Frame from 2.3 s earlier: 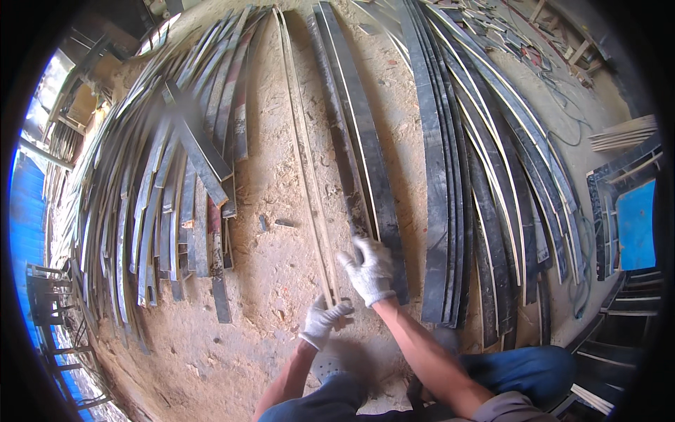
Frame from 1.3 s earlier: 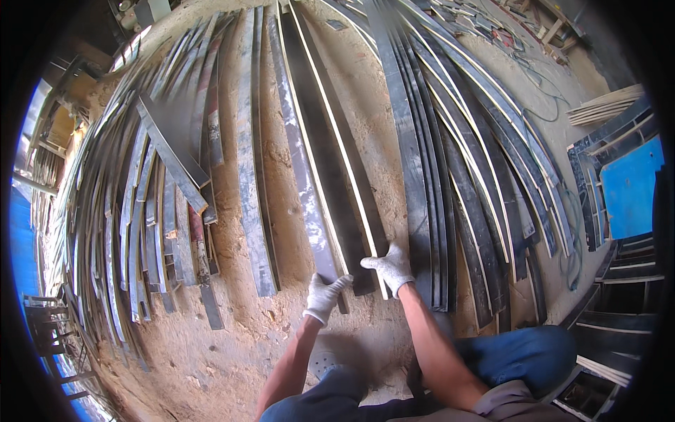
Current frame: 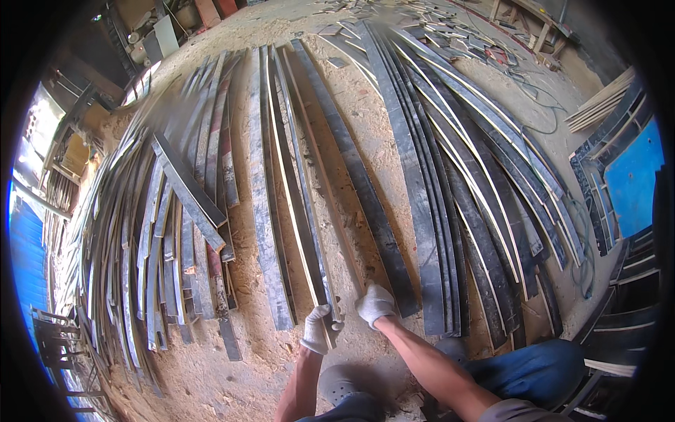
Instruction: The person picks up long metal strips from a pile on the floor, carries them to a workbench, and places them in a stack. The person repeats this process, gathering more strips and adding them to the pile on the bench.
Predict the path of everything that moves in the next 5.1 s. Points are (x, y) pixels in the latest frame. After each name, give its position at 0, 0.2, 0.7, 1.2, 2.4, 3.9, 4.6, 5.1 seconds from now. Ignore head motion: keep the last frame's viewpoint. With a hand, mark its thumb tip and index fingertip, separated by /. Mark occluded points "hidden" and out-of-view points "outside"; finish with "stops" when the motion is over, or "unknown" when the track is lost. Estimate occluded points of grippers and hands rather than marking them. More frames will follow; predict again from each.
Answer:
long black strip: (292, 190) (291, 192) (289, 191) (293, 195) (295, 194) (278, 191) (292, 193) (291, 200)
long black strip: (327, 185) (326, 183) (326, 178) (318, 201) stops
bundle of pale-edged black strips: (304, 185) (302, 188) (305, 188) (308, 191) (335, 184) (292, 192) (310, 189) (299, 187)
long black strip: (362, 179) (362, 179) (362, 179) (362, 179) (362, 179) (344, 174) (330, 175) (336, 184)
left hand: (326, 306)/(335, 300) (324, 308)/(335, 300) (326, 308)/(330, 306) (324, 308)/(337, 298) (327, 303)/(333, 309) (279, 295)/(319, 287) (319, 303)/(325, 287) (345, 302)/(344, 291)
right hand: (356, 299)/(367, 287) (363, 299)/(369, 284) (363, 287)/(370, 275) (336, 285)/(334, 285) (381, 254)/(378, 270) (369, 288)/(381, 277) (352, 259)/(361, 260) (369, 254)/(354, 280)

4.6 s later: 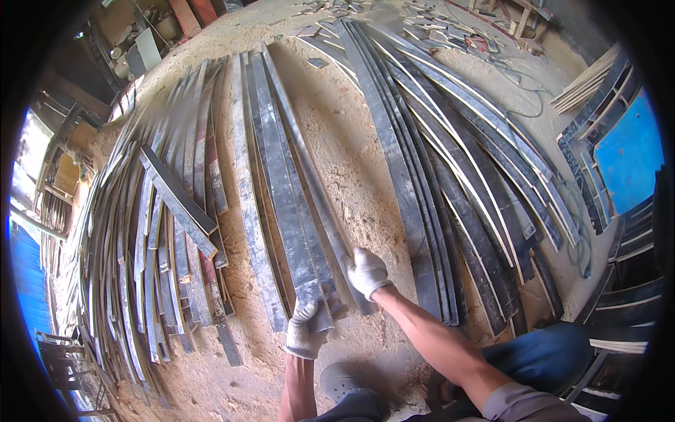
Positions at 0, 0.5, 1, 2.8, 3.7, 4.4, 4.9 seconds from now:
bundle of pale-edged black strips: (295, 190) (283, 188) (303, 190) (320, 195) (319, 195) (314, 196) (324, 198)
long scuffed grey strip: (399, 174) (399, 174) (399, 174) (399, 174) (402, 174) (357, 190) (345, 194)
long dark strip: hidden hidden hidden hidden hidden (369, 191) (357, 205)
left hand: (313, 301)/(318, 286) (338, 300)/(336, 288) (383, 315)/(347, 290) (387, 333)/(398, 326) (379, 334)/(394, 328) (378, 334)/(382, 329) (389, 323)/(394, 316)
right hand: (343, 256)/(352, 257) (358, 250)/(346, 276) (343, 261)/(339, 267) (358, 263)/(377, 258) (423, 265)/(429, 253) (386, 291)/(401, 260) (365, 253)/(380, 237)

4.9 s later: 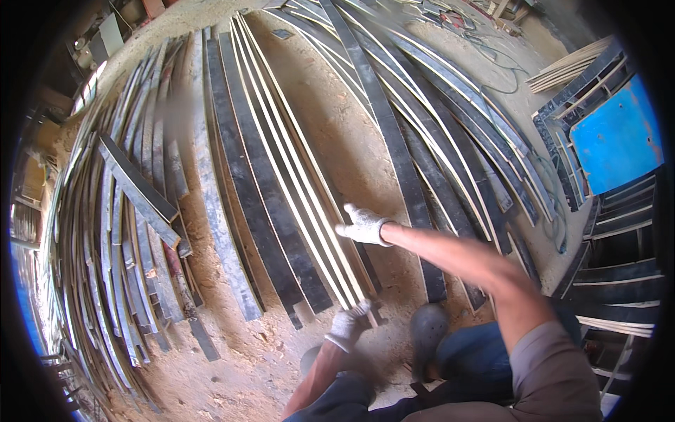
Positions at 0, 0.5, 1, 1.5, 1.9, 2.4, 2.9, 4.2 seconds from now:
bundle of pale-edged black strips: (289, 174) (284, 167) (282, 163) (280, 165) (280, 165) (282, 163) (281, 164) (321, 181)
long scuffed grey strip: (311, 169) (320, 166) (320, 166) (320, 166) (320, 166) (320, 166) (320, 166) (344, 183)
long dark strip: (325, 179) (349, 155) (349, 155) (349, 155) (349, 155) (349, 155) (349, 155) (358, 184)
long black pale-edged strip: (392, 137) (392, 137) (401, 134) (403, 139) (408, 135) (423, 135) (367, 134) (373, 175)
left hand: (366, 303)/(370, 294) (355, 296)/(357, 292) (352, 299)/(360, 295) (346, 301)/(355, 295) (347, 301)/(357, 295) (342, 305)/(353, 296) (342, 303)/(353, 297) (378, 296)/(376, 292)
right hand: (335, 231)/(349, 212) (395, 247)/(424, 210) (407, 244)/(416, 235) (410, 245)/(418, 237) (401, 255)/(422, 236) (406, 236)/(427, 205) (365, 247)/(380, 206) (360, 275)/(352, 259)

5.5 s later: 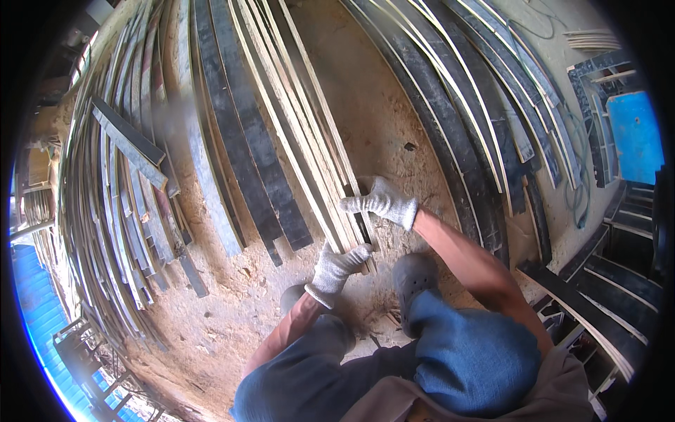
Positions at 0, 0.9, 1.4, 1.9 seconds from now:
bundle of pale-edged black strips: (297, 127) (297, 125) (291, 114) (279, 105)
long scuffed grey strip: (313, 127) (316, 127) (305, 114) (293, 104)
long black pale-edged strip: (329, 116) (335, 116) (315, 104) (309, 82)
right hand: (342, 205)/(340, 192) (349, 202)/(352, 196) (337, 225)/(343, 209) (347, 215)/(350, 204)

